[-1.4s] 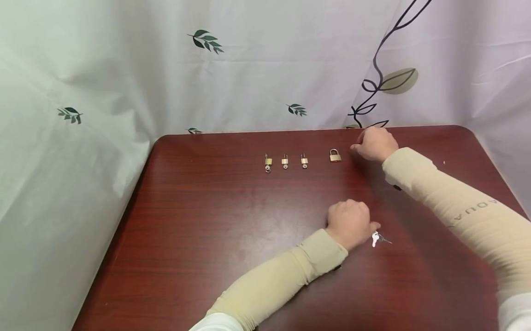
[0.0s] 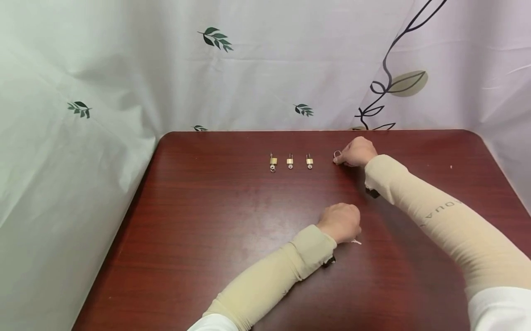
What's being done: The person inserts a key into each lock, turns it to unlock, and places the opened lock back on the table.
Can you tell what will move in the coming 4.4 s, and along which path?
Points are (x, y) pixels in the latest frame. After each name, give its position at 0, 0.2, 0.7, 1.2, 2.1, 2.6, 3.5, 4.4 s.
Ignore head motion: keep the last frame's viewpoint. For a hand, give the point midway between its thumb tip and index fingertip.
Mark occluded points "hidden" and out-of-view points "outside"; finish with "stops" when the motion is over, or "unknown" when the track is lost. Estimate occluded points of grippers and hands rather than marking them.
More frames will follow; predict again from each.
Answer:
large brass padlock: (338, 158) (335, 157) (329, 153) (319, 159) (312, 169) (311, 172) stops
bunch of silver keys: (355, 241) (345, 222) (326, 194) (313, 182) (308, 182) (307, 183) stops
left hand: (355, 230) (346, 219) (327, 189) (312, 181) (306, 179) (305, 179) (304, 181) (300, 183)
right hand: (336, 161) (331, 158) (327, 152) (318, 158) (311, 171) (309, 172) stops

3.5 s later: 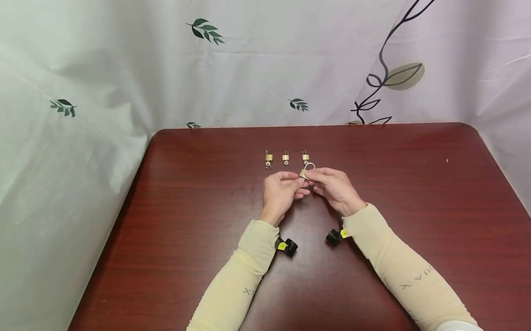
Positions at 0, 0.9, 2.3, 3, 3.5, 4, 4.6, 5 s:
right hand: (303, 174) (305, 173) (313, 168) (313, 168) (310, 171) (307, 173) (311, 169) (311, 170)

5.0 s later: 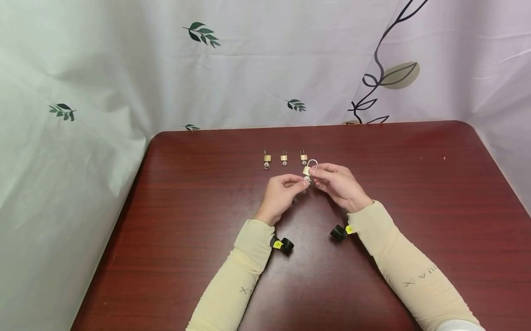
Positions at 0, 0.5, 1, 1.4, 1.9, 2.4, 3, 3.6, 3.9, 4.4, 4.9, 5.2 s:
bunch of silver keys: (307, 180) (307, 182) (306, 184) (305, 184) (306, 186) (305, 185) (304, 184) (308, 184) (309, 184) (312, 185) (314, 185) (318, 184)

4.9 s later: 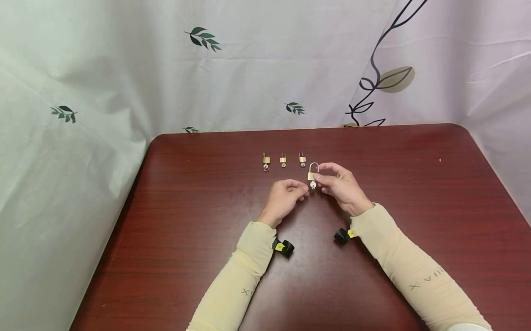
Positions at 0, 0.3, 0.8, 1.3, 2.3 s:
large brass padlock: (313, 174) (315, 173) (321, 165) (322, 158) (321, 159)
bunch of silver keys: (313, 186) (316, 185) (321, 177) (323, 168) (322, 168)
right hand: (313, 173) (314, 171) (321, 163) (323, 156) (323, 158)

